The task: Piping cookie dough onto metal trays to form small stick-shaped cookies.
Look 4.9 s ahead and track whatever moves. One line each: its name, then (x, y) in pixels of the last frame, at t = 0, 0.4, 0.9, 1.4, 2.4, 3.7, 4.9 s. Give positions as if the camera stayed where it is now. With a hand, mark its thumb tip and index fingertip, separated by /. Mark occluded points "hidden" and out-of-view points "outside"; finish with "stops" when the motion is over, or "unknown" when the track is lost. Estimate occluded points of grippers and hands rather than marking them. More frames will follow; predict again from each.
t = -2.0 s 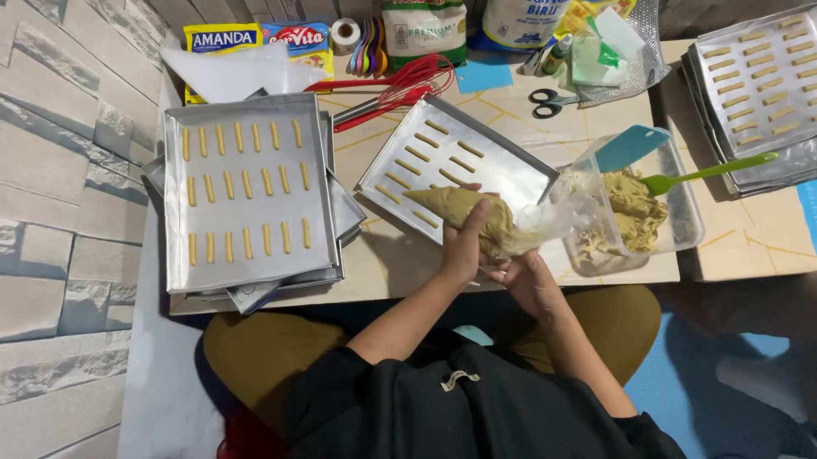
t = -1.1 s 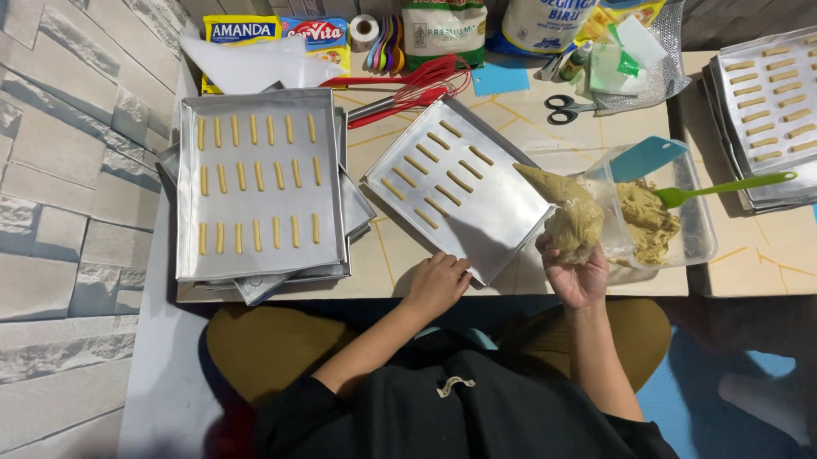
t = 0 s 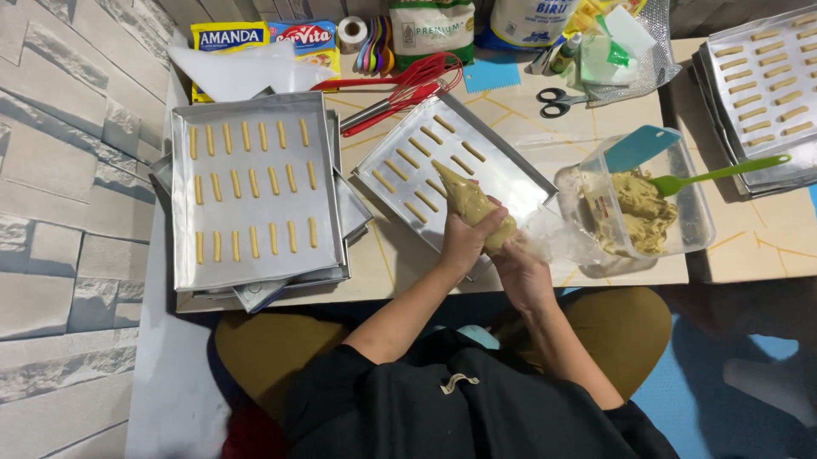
dough-filled piping bag: (483, 214) (482, 216) (466, 201) (479, 214) (483, 209) (475, 207) (476, 212)
left hand: (508, 212)/(479, 190) (513, 225)/(480, 195) (462, 178)/(444, 177) (466, 187)/(452, 187) (509, 207)/(482, 196) (477, 190)/(462, 189) (482, 196)/(462, 192)
right hand: (508, 241)/(505, 232) (490, 250)/(494, 232) (518, 226)/(516, 223) (479, 234)/(495, 229) (490, 227)/(494, 217) (513, 221)/(520, 225) (536, 217)/(496, 214)

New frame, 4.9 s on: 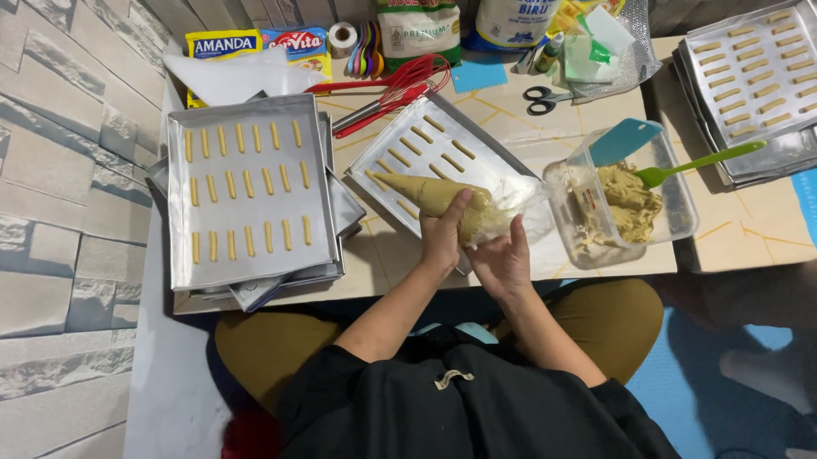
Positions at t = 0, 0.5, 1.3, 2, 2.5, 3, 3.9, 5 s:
left hand: (472, 192)/(452, 189) (430, 173)/(458, 192) (460, 184)/(448, 190) (451, 180)/(438, 182) (430, 170)/(421, 174) (427, 174)/(428, 177) (436, 173)/(429, 178) (444, 178)/(436, 180)
right hand: (526, 211)/(486, 209) (542, 202)/(533, 197) (472, 214)/(506, 185) (494, 210)/(493, 217) (499, 223)/(504, 215) (496, 223)/(497, 220) (504, 221)/(505, 218) (521, 205)/(517, 218)

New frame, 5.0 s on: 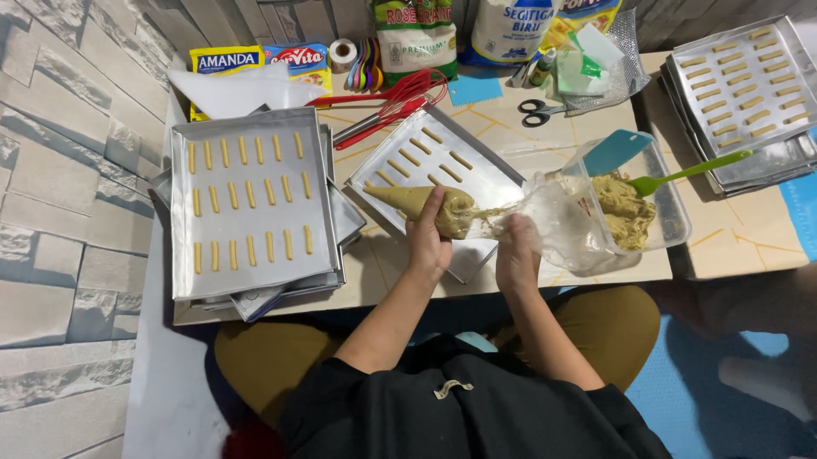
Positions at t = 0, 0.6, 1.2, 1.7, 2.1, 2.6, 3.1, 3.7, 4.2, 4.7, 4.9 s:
dough-filled piping bag: (456, 212) (450, 211) (448, 210) (454, 215) (466, 223) (467, 221) (452, 213) (465, 218) (460, 219) (454, 218) (467, 226)
left hand: (441, 188)/(433, 190) (426, 184)/(420, 185) (423, 187)/(420, 187) (424, 188)/(429, 189) (445, 198)/(449, 199) (455, 201)/(456, 204) (426, 188)/(428, 190) (452, 196)/(455, 198) (440, 192)/(443, 195) (436, 194)/(437, 196) (453, 202)/(453, 205)
right hand: (516, 213)/(513, 226) (477, 240)/(495, 222) (477, 234)/(482, 239) (476, 212)/(475, 213) (482, 237)/(474, 205) (484, 211)/(489, 218) (510, 221)/(517, 213) (471, 226)/(484, 221) (512, 229)/(521, 222) (494, 224)/(490, 233) (488, 231)/(503, 209)

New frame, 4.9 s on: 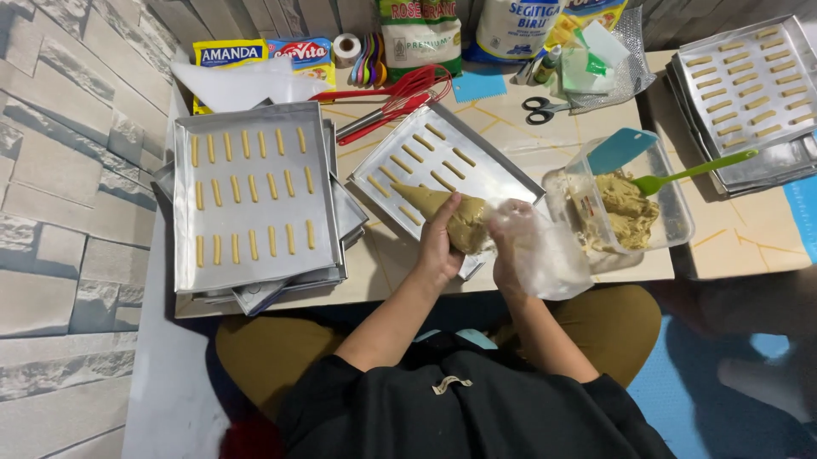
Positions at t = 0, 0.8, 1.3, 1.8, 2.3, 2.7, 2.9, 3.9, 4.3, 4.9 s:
dough-filled piping bag: (470, 222) (491, 261) (494, 265) (494, 265) (491, 266) (492, 266) (492, 267) (494, 274) (496, 278) (501, 284)
left hand: (456, 198)/(456, 200) (475, 231)/(480, 241) (482, 230)/(490, 241) (484, 228)/(483, 245) (481, 232)/(482, 247) (478, 233)/(482, 247) (478, 234)/(483, 247) (476, 238)/(490, 251) (479, 245)/(496, 257) (484, 252)/(500, 263)
right hand: (491, 226)/(506, 204) (555, 261)/(522, 279) (555, 261)/(529, 286) (552, 257)/(526, 286) (547, 254)/(523, 286) (546, 255)/(523, 288) (547, 256)/(523, 288) (553, 264)/(528, 297) (557, 270)/(529, 302) (560, 274)/(535, 307)

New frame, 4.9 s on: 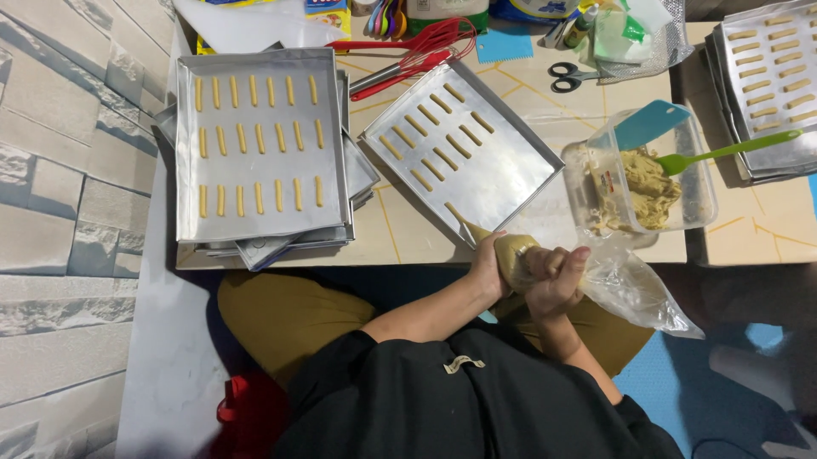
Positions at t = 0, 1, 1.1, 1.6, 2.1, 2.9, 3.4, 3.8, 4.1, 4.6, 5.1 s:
dough-filled piping bag: (518, 258) (519, 258) (523, 259) (521, 230) (516, 225) (515, 224) (518, 227) (520, 231) (523, 234) (528, 241) (530, 247)
left hand: (502, 224)/(516, 237) (506, 224)/(521, 239) (505, 224)/(520, 238) (504, 197)/(509, 209) (496, 194)/(503, 208) (497, 195)/(505, 208) (498, 200)/(506, 213) (501, 201)/(512, 215) (502, 199)/(516, 214) (509, 207)/(522, 220) (511, 212)/(522, 225)
right hand: (587, 251)/(555, 283) (586, 246)/(557, 283) (592, 251)/(562, 287) (601, 226)/(564, 254) (590, 213)/(558, 244) (589, 210)/(556, 243) (594, 212)/(559, 246) (598, 218)/(564, 251) (601, 223)/(566, 254) (608, 233)/(569, 262) (610, 240)/(573, 269)

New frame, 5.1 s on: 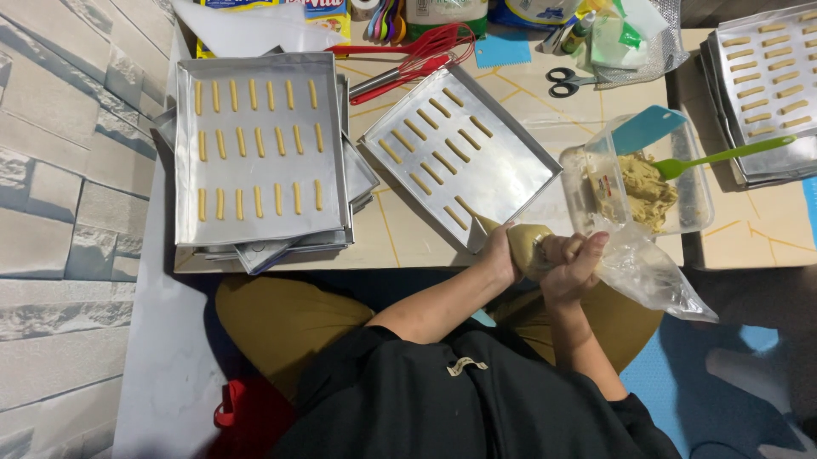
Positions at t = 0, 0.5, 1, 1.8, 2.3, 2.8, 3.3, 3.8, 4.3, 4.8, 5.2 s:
dough-filled piping bag: (531, 247) (531, 247) (541, 246) (545, 222) (536, 219) (536, 220) (538, 223) (540, 227) (543, 231) (548, 237) (550, 239)
left hand: (512, 213)/(523, 225) (515, 213)/(525, 225) (526, 200)/(535, 217) (545, 190)/(541, 205) (533, 188)/(531, 203) (530, 190)/(531, 204) (530, 195)/(533, 207) (534, 195)/(534, 209) (534, 198)/(539, 214) (541, 205)/(547, 219) (543, 206)/(547, 220)
right hand: (612, 240)/(574, 269) (603, 238)/(568, 268) (637, 251)/(593, 275) (634, 218)/(593, 241) (619, 208)/(581, 233) (616, 207)/(579, 234) (620, 210)/(581, 238) (625, 215)/(586, 244) (631, 222)/(589, 248) (636, 231)/(592, 256) (638, 234)/(594, 258)

